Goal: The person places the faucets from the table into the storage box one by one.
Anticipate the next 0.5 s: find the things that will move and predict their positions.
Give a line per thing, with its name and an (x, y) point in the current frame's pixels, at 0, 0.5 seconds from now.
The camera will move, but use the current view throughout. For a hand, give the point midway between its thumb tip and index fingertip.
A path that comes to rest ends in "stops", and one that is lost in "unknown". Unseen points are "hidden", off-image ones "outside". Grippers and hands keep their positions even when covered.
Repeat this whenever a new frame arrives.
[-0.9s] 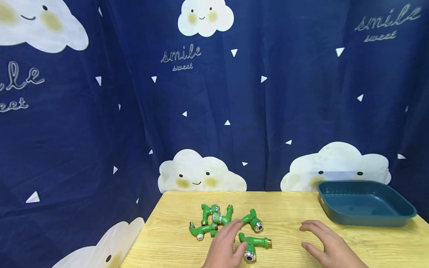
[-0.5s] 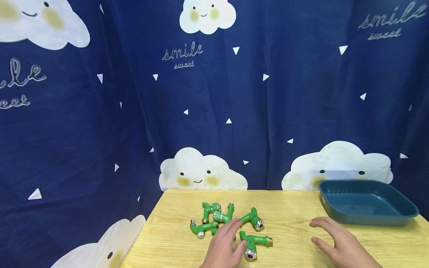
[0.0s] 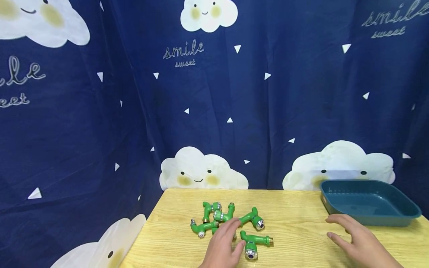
right hand: (326, 227) (339, 224)

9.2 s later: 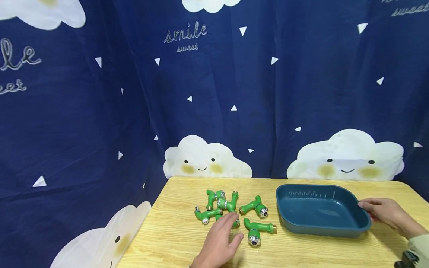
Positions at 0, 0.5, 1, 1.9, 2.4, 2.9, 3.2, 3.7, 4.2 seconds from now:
teal plastic storage box: (322, 210) (318, 215) (311, 216) (299, 219) stops
right hand: (359, 204) (355, 208) (346, 208) (335, 214) (331, 211) stops

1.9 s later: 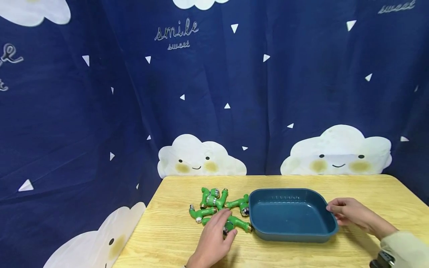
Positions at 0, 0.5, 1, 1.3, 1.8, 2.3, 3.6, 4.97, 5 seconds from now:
left hand: (236, 219) (234, 220) (236, 220) (235, 220) (236, 221) (237, 221) (233, 219) (225, 224) (225, 224)

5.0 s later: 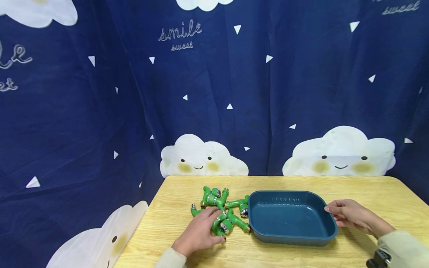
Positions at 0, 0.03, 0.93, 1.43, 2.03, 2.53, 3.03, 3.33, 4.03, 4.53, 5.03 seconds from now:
green faucet with chrome cap: (219, 225) (219, 225) (219, 225) (219, 225) (219, 225) (219, 225) (221, 228) (221, 228) (216, 222) (219, 218) (231, 214)
left hand: (226, 224) (226, 224) (228, 225) (229, 226) (228, 225) (227, 225) (229, 227) (227, 227) (222, 219) (227, 216) (235, 207)

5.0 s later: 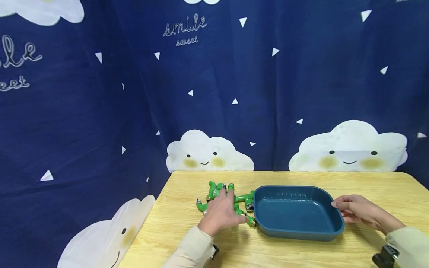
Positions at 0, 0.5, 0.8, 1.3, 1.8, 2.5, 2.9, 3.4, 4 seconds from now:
green faucet with chrome cap: (236, 208) (251, 204) (257, 206) (269, 206) (275, 207) (282, 211) hidden hidden hidden
left hand: (241, 202) (255, 200) (260, 199) (272, 200) (278, 201) (286, 206) (291, 208) (295, 211) (289, 212)

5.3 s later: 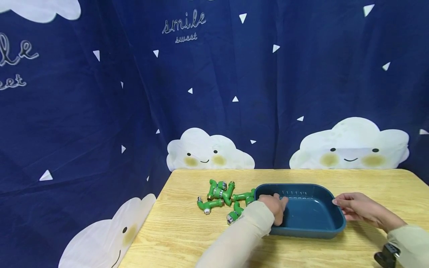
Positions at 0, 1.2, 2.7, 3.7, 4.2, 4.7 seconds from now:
left hand: (286, 210) (288, 207) (266, 192) (247, 202) (241, 216) (241, 217)

